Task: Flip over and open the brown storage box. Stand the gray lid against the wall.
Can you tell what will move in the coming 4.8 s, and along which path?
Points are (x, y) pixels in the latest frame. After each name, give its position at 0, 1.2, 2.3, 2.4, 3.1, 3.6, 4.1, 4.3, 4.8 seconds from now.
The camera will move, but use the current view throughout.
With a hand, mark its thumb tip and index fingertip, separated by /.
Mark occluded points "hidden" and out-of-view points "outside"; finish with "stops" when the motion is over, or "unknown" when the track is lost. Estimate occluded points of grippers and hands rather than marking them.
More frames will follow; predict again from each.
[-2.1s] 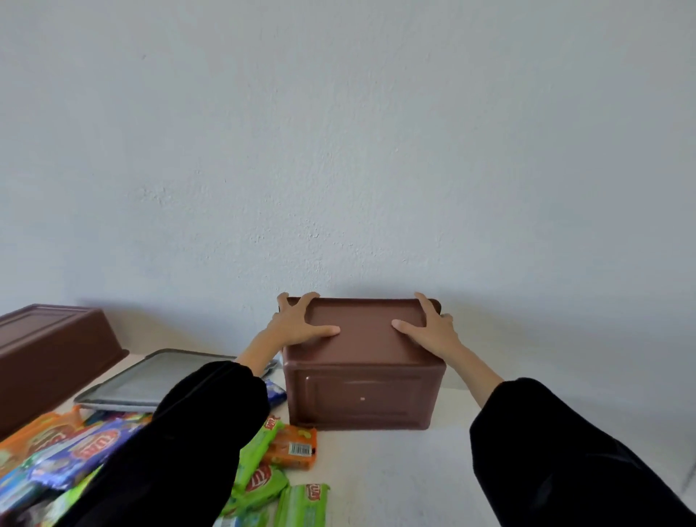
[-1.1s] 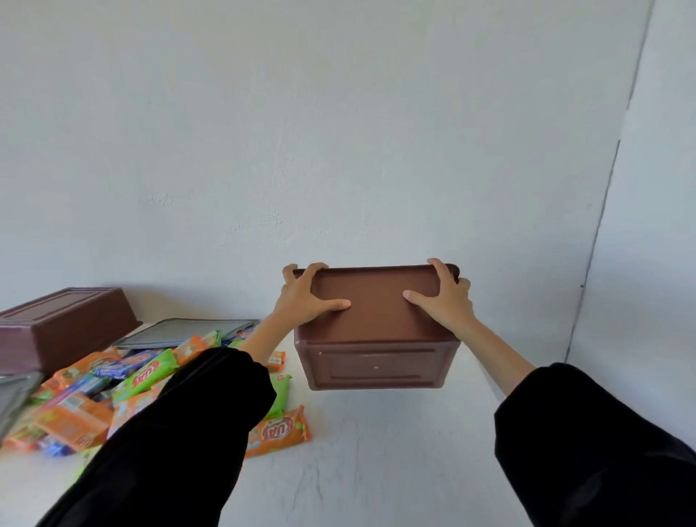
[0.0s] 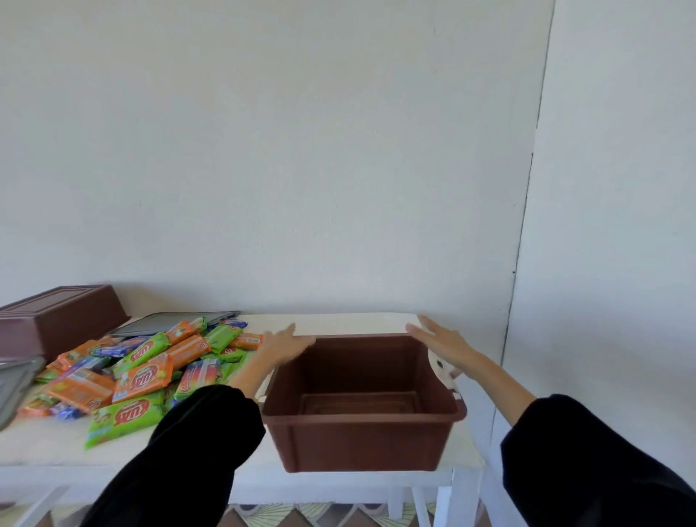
plain gray lid: (174, 323) (174, 323) (174, 323) (174, 323) (174, 323) (174, 323) (185, 329) (183, 314) (252, 251)
left hand: (316, 336)/(296, 322) (306, 365)/(291, 331) (309, 347)/(299, 319) (302, 336)/(290, 312) (115, 304)/(112, 294) (138, 309)/(135, 305) (162, 320)/(155, 318) (159, 304)/(150, 292) (225, 254)/(208, 224)
right hand: (403, 322)/(417, 313) (409, 345)/(416, 322) (384, 339)/(389, 308) (362, 330)/(366, 300) (179, 296)/(186, 274) (188, 306)/(198, 292) (192, 318)/(214, 313) (194, 310)/(213, 296) (266, 259)/(276, 232)

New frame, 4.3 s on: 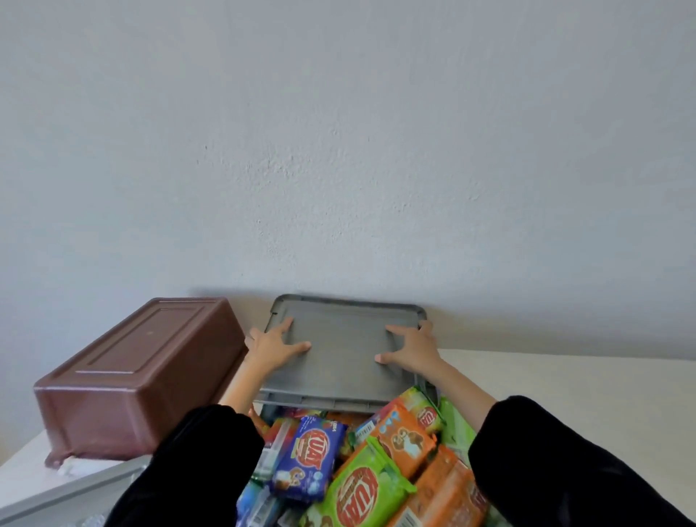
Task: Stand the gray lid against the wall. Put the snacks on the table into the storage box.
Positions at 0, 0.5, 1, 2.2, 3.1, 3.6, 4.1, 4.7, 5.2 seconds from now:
plain gray lid: (341, 352) (499, 257) (680, 313) (619, 313) stops
green snack packet: (361, 491) (361, 491) (361, 491) (361, 491) (363, 486) (363, 492) (361, 494) (374, 489) outside
orange snack packet: (402, 434) (402, 434) (402, 434) (402, 434) (391, 433) (404, 428) (414, 422) (426, 407) (685, 391)
left hand: (310, 341)/(287, 314) (457, 267)/(423, 207) (625, 330)/(606, 265) (567, 325)/(544, 282) (398, 517)/(351, 443) (397, 510)/(357, 438) (398, 517)/(354, 444) (411, 515)/(368, 437) outside/(679, 391)
right hand: (373, 356)/(389, 323) (551, 281)/(569, 223) outside (636, 315)/(649, 260) (403, 471)/(371, 417) (438, 449)/(394, 399) (464, 450)/(409, 404) (455, 453)/(415, 384) outside/(686, 360)

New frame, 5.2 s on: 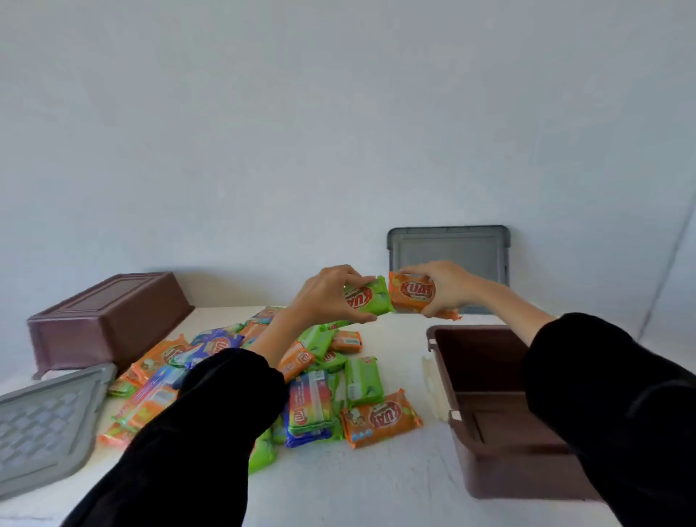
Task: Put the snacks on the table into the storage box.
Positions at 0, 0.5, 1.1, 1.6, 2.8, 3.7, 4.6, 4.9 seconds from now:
green snack packet: (362, 297) (505, 358) (497, 407) (496, 406) (499, 418) stops
orange snack packet: (420, 293) (575, 361) (543, 403) (548, 403) (549, 400) (549, 400) hidden hidden
orange snack packet: (243, 403) (243, 403) (243, 403) (243, 403) (244, 403) (471, 332) (502, 397) (503, 397)
rainbow snack packet: (310, 400) (310, 400) (310, 400) (310, 400) (317, 399) (541, 336) (549, 398) (547, 398)
left hand: (377, 314)/(374, 276) (530, 380)/(519, 334) (513, 424)/(497, 384) (520, 411)/(510, 373) (262, 420)/(255, 371) (485, 352)/(476, 304) (505, 416)/(515, 371) (508, 413)/(508, 374)
right hand: (420, 315)/(399, 269) (592, 386)/(548, 334) (572, 412)/(532, 373) (551, 401)/(522, 372) (302, 421)/(306, 386) (557, 366)/(514, 302) (556, 404)/(520, 370) (567, 406)/(531, 366)

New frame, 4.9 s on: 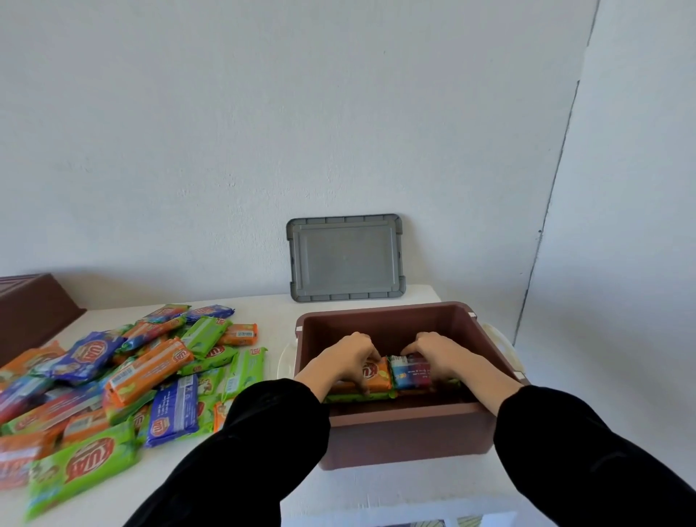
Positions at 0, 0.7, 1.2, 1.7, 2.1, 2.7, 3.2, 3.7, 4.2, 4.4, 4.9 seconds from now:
orange snack packet: (367, 376) (355, 385) stops
green snack packet: (83, 465) (85, 464) (86, 463) (97, 475) (96, 435) (342, 336) (364, 370) (361, 367) (356, 371) stops
blue snack packet: (173, 409) (173, 409) (171, 414) (193, 422) (208, 369) (419, 337) (421, 368) stops
orange snack packet: (149, 371) (149, 371) (149, 371) (149, 371) (149, 371) (149, 371) (149, 371) (149, 371) (149, 371) (149, 371) (136, 379)
left hand: (371, 390)/(380, 354) (232, 328)/(237, 316) (94, 479)/(90, 426) (115, 484)/(113, 432) (117, 447)/(120, 395) (351, 355)/(361, 315) (365, 386)/(377, 350) (366, 381)/(376, 345) (349, 333)/(348, 317) (258, 320)/(262, 308) (52, 449)/(44, 403)
right hand: (422, 378)/(400, 345) (290, 327)/(289, 302) (131, 427)/(164, 383) (177, 443)/(166, 396) (186, 388)/(169, 347) (415, 359)/(389, 310) (420, 377)/(392, 343) (412, 378)/(386, 342) (378, 346)/(371, 323) (303, 326)/(299, 303) (137, 390)/(113, 356)

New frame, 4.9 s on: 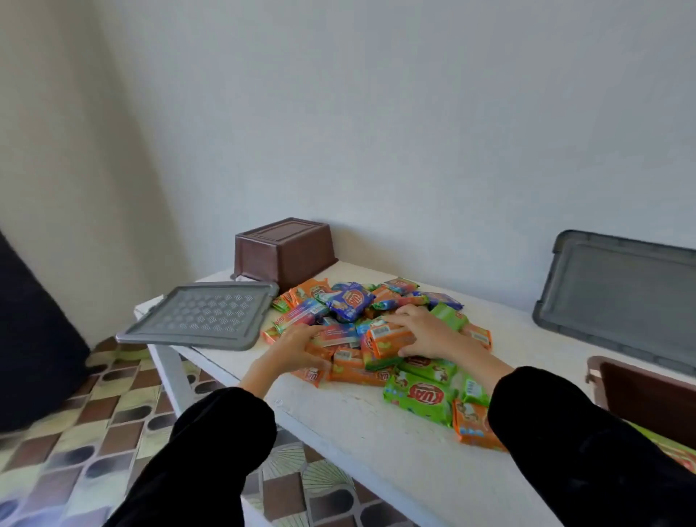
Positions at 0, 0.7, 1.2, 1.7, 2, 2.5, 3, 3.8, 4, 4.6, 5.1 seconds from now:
orange snack packet: (308, 363) (306, 361) (465, 318) outside (677, 459) (676, 457) (687, 458) (682, 459) stops
orange snack packet: (391, 339) (390, 344) (575, 313) outside outside outside outside outside stops
green snack packet: (421, 396) (421, 396) (421, 396) (421, 396) (421, 396) (421, 396) (421, 396) (421, 396) (417, 395) (421, 409) (442, 368)
left hand: (330, 365)/(328, 326) (320, 386)/(322, 351) (484, 346)/(491, 295) outside outside outside outside (368, 352)/(359, 336) (398, 346)/(372, 322) (389, 364)/(377, 325) (381, 355)/(383, 311)
right hand: (395, 351)/(381, 312) (406, 361)/(379, 319) (576, 346)/(544, 282) outside outside outside outside (413, 374)/(411, 349) (404, 404)/(406, 360) (412, 435)/(400, 377) (428, 392)/(416, 337)

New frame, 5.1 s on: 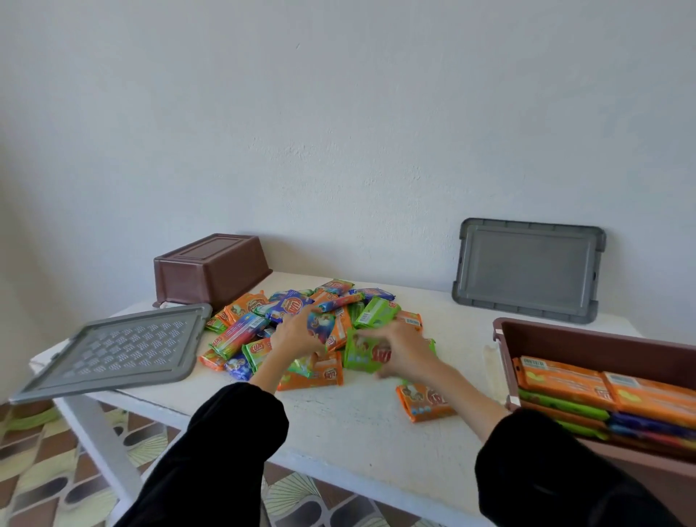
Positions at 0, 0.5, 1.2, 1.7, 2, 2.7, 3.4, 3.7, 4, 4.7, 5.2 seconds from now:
rainbow snack packet: (312, 339) (463, 295) (579, 380) (577, 374) (577, 373) (572, 367) (566, 360) stops
green snack packet: (381, 353) (550, 298) (648, 387) (638, 382) (647, 381) (654, 385) stops
rainbow snack packet: (339, 301) (339, 301) (339, 301) (339, 301) (339, 301) (339, 301) (336, 306) (328, 308) (383, 267) (601, 430) (579, 463)
green snack packet: (376, 314) (376, 314) (376, 314) (376, 314) (376, 314) (376, 314) (380, 321) (395, 322) (439, 282) outside (668, 478)
left hand: (325, 354)/(322, 312) (456, 327)/(481, 279) (577, 402)/(601, 368) (579, 392)/(595, 360) (596, 384)/(591, 355) (336, 307)/(330, 293) (356, 299)/(350, 291) (349, 305)/(340, 289) (405, 275)/(397, 255) (638, 456)/(652, 413) (594, 462)/(607, 429)
right hand: (371, 378)/(354, 330) (543, 329)/(522, 269) (647, 416)/(619, 364) (647, 406)/(624, 355) (624, 387)/(616, 356) (388, 311)/(383, 290) (359, 328)/(360, 312) (379, 330)/(380, 296) (424, 290)/(412, 259) outside/(625, 424) (682, 484)/(612, 432)

